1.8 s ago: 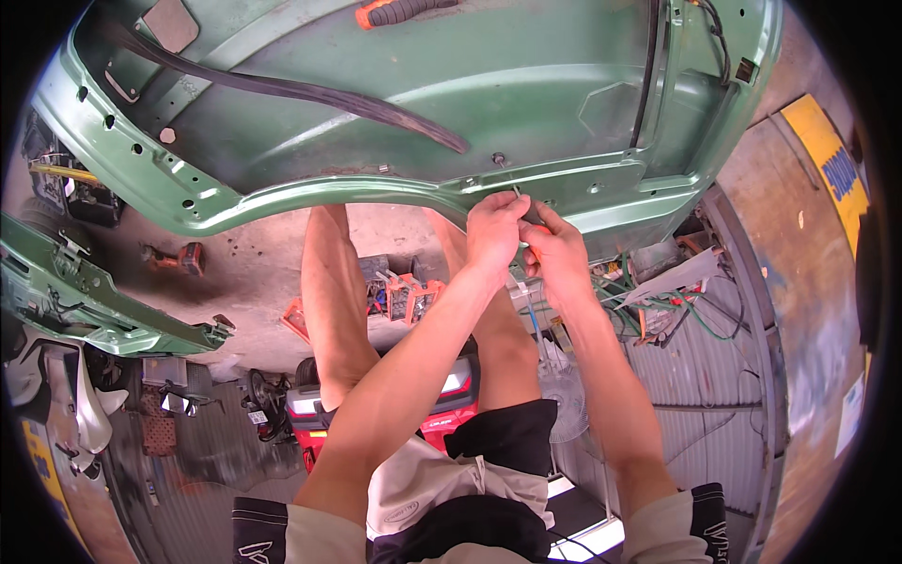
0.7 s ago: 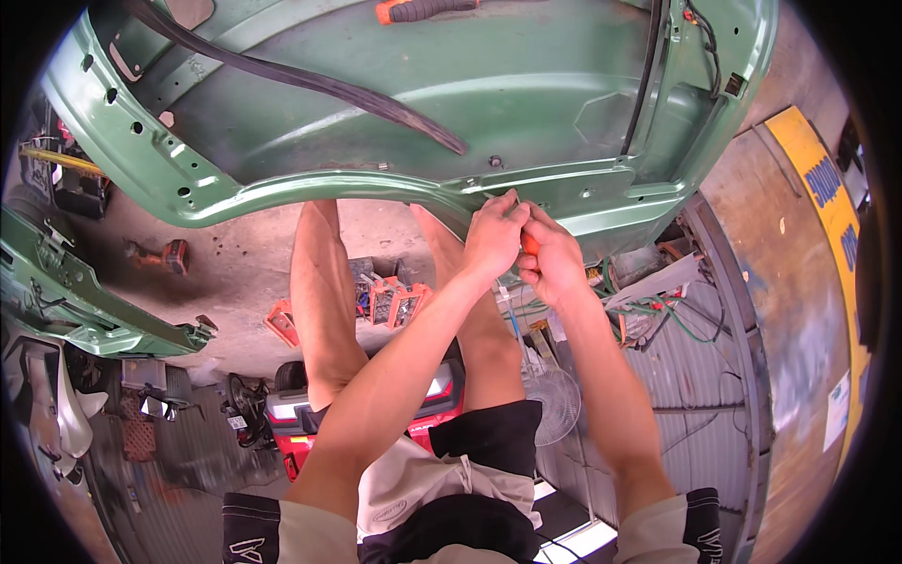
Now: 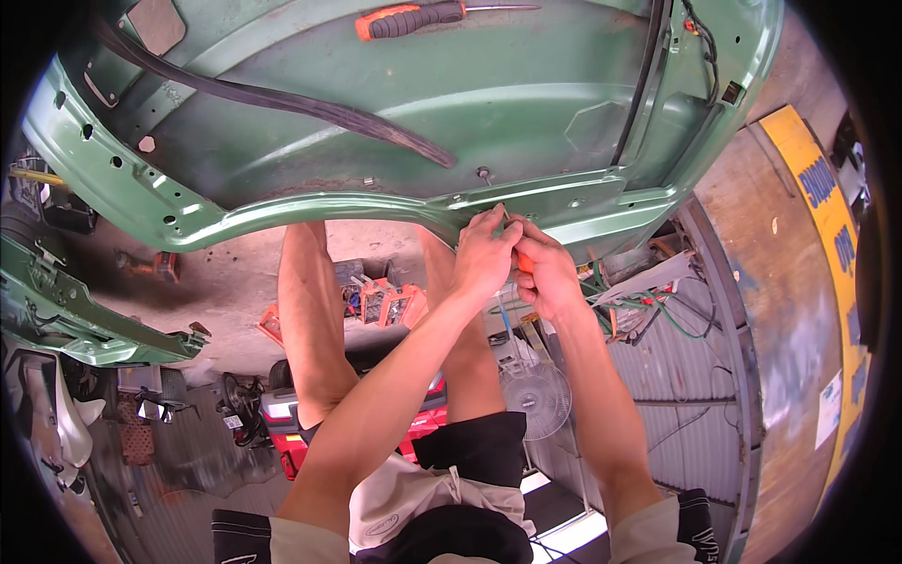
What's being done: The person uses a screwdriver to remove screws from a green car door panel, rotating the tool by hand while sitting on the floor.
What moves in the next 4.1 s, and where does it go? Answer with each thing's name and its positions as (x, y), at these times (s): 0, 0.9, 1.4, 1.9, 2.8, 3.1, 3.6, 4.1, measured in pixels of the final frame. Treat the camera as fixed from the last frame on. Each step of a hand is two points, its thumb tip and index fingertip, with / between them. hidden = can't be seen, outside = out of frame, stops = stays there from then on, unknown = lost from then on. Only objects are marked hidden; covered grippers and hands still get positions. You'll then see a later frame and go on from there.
screwdriver with orange and black handle: (519, 250) (502, 232) (512, 231) (501, 238) (494, 238) (492, 237) (503, 243) (506, 235)
left hand: (516, 224)/(494, 206) (503, 218)/(511, 220) (512, 214)/(515, 217) (502, 209)/(505, 215) (491, 199)/(508, 207) (487, 198)/(498, 204) (494, 199)/(506, 209) (500, 203)/(509, 214)
right hand: (518, 236)/(511, 217) (505, 248)/(523, 212) (514, 241)/(526, 234) (513, 234)/(508, 238) (498, 239)/(505, 233) (503, 241)/(494, 241) (515, 240)/(503, 244) (502, 248)/(500, 244)

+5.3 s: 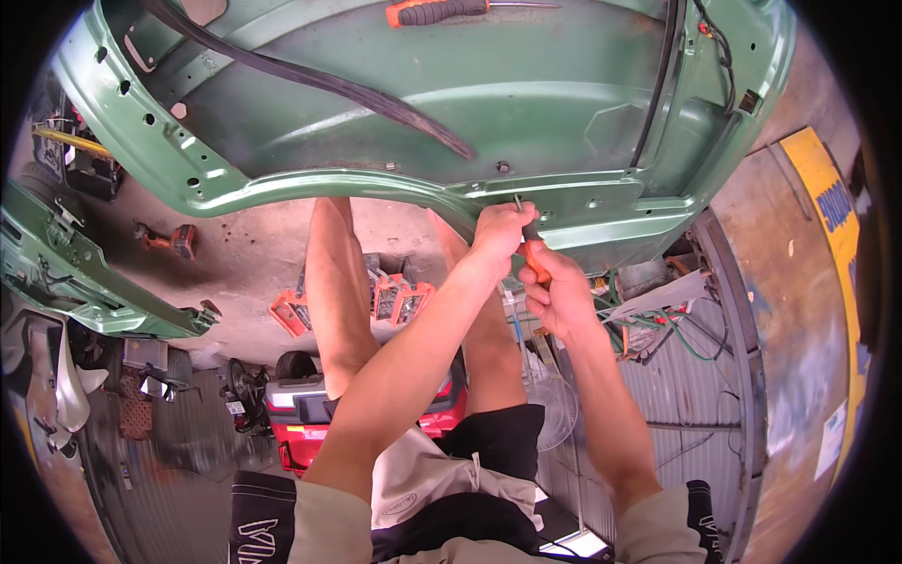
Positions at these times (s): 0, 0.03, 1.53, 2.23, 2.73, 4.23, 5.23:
screwdriver with orange and black handle: (530, 235) (529, 232) (536, 243) (539, 232) (541, 242) (526, 284) (566, 258)
left hand: (533, 204)/(537, 207) (533, 204)/(537, 206) (534, 212)/(527, 218) (535, 211)/(533, 214) (534, 213)/(531, 218) (528, 284)/(527, 288) (566, 219)/(560, 236)
right hand: (529, 244)/(524, 245) (531, 245)/(520, 253) (537, 266)/(547, 243) (549, 255)/(560, 246) (579, 209)/(588, 194) (531, 140)/(527, 137) (572, 288)/(572, 273)

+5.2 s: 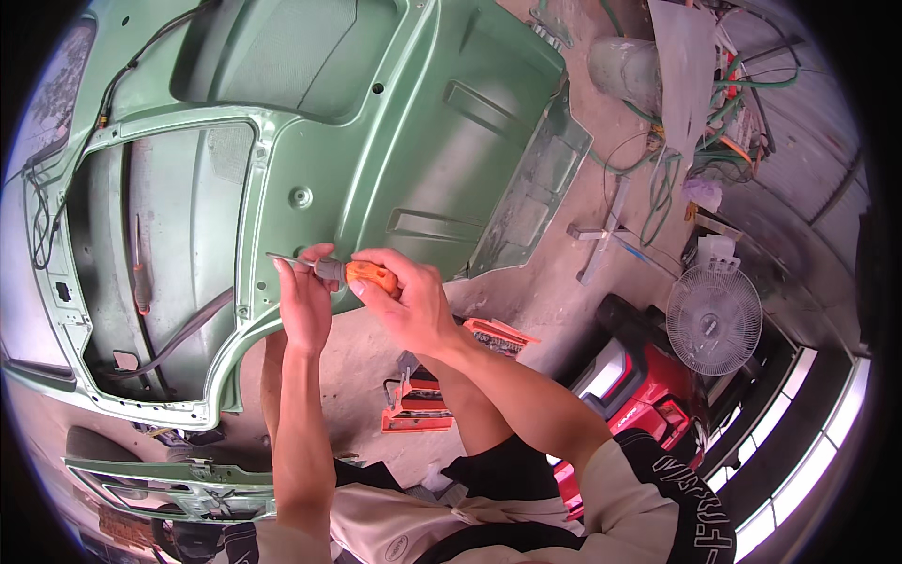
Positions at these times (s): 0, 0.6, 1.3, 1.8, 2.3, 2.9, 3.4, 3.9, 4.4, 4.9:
screwdriver with orange and black handle: (333, 269) (421, 80) (407, 91) (412, 90) (427, 84) (421, 84) (413, 87) (428, 77) (416, 72) (432, 66)
left hand: (285, 255)/(327, 252) (428, 276)/(420, 303) (387, 249)/(391, 279) (341, 235)/(355, 261) (331, 231)/(353, 248) (329, 231)/(348, 245) (310, 223)/(329, 237) (315, 228)/(339, 243) (307, 230)/(332, 243) (304, 234)/(329, 247)
right hand: (355, 290)/(360, 268) (428, 87)/(450, 77) (421, 92)/(441, 82) (423, 87)/(447, 75) (441, 81)/(462, 76) (426, 65)/(425, 80) (432, 102)/(417, 75) (454, 84)/(452, 70) (431, 76)/(431, 61) (433, 73)/(441, 55)

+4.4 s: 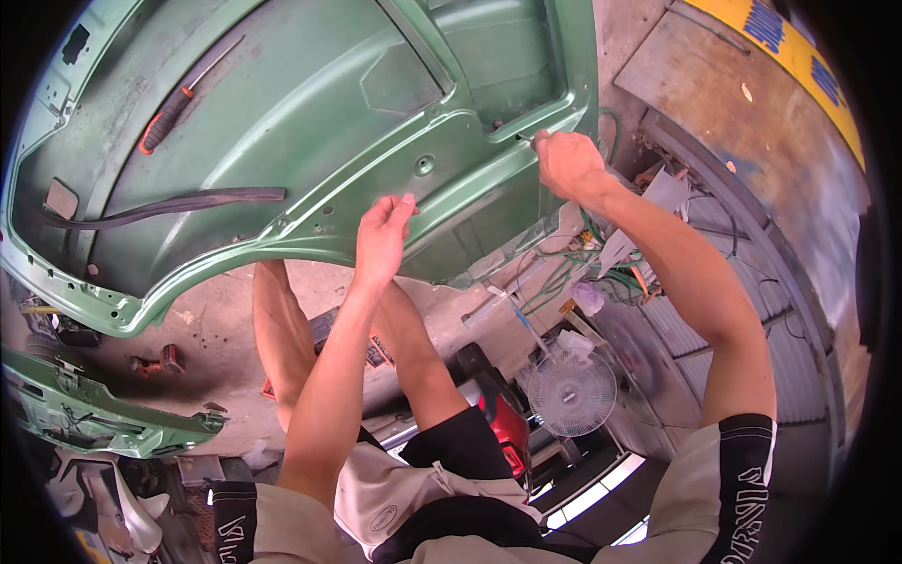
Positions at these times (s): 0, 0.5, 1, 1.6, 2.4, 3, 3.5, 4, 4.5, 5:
left hand: (406, 194)/(412, 215) (405, 196)/(411, 218) (405, 198)/(411, 222) (396, 198)/(402, 220) (387, 184)/(392, 205) (385, 170)/(394, 194) (392, 178)/(399, 197) (396, 187)/(403, 206) stops
right hand: (544, 154)/(550, 145) (544, 151)/(552, 142) (539, 165)/(535, 171) (542, 152)/(539, 162) (542, 162)/(538, 154) stops

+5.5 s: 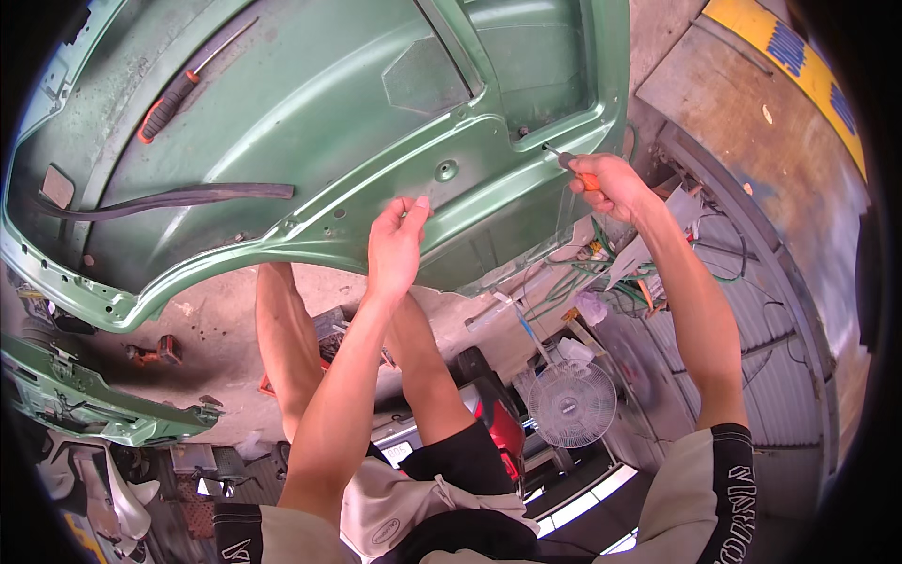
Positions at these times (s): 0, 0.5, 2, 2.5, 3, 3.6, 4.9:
right hand: (573, 166)/(562, 164) (586, 164)/(585, 163) (577, 179)/(593, 174) (579, 184)/(593, 179) (576, 180)/(591, 166) (587, 177)/(600, 172) (579, 184)/(594, 175)

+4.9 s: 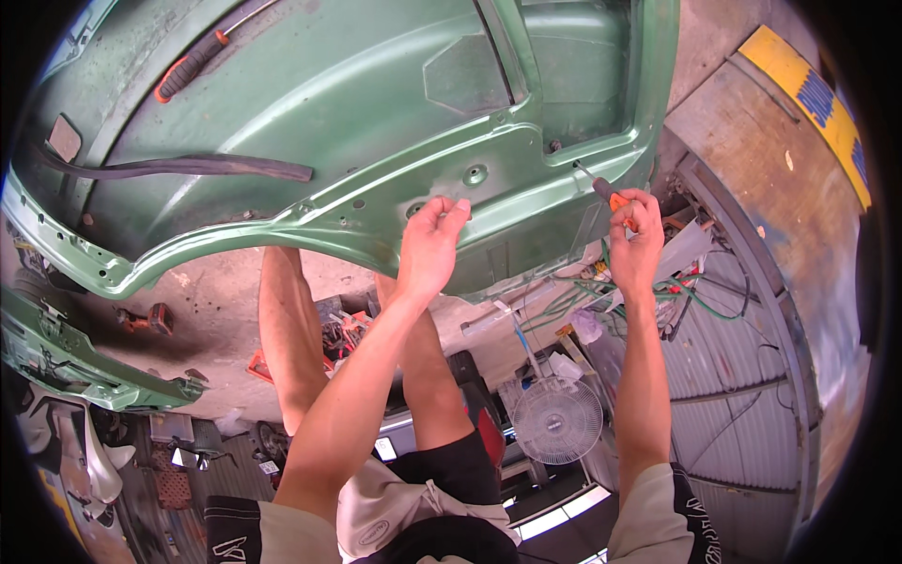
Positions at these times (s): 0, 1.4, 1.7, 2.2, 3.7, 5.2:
screwdriver with orange and black handle: (605, 190) (437, 244) (430, 243) (420, 236) (418, 219) (317, 111)
left hand: (462, 204)/(460, 226) (454, 215)/(454, 252) (439, 226)/(474, 212) (430, 221)/(469, 192) (432, 206)/(465, 187) (305, 93)/(304, 73)
right hand: (609, 208)/(624, 200) (534, 143)/(564, 140) (538, 141)/(563, 146) (554, 134)/(559, 135) (588, 115)/(578, 116) (650, 45)/(651, 53)

